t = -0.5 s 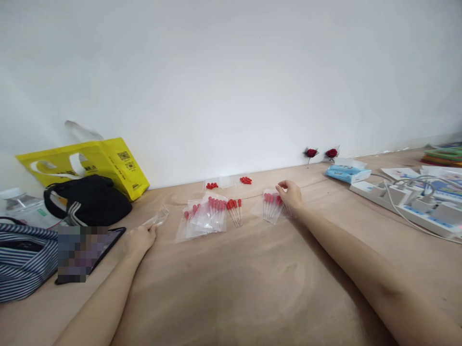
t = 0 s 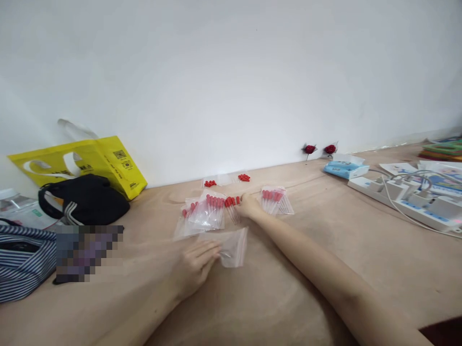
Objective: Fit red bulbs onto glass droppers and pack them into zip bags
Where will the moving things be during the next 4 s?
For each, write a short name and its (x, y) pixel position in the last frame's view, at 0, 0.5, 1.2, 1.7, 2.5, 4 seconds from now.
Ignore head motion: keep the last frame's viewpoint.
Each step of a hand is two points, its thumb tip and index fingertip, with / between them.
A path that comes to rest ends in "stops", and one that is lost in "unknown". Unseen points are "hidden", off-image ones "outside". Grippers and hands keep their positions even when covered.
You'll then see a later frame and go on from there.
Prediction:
clear zip bag: (227, 248) (239, 249) (243, 243) stops
glass dropper with red bulb: (238, 205) (249, 210) (269, 219) (259, 238) (252, 250) (249, 250)
left hand: (213, 256)/(222, 252) (231, 258)/(240, 254) (233, 266)/(242, 244) (235, 261)/(245, 244) (229, 257)/(241, 247) (230, 265)/(241, 251)

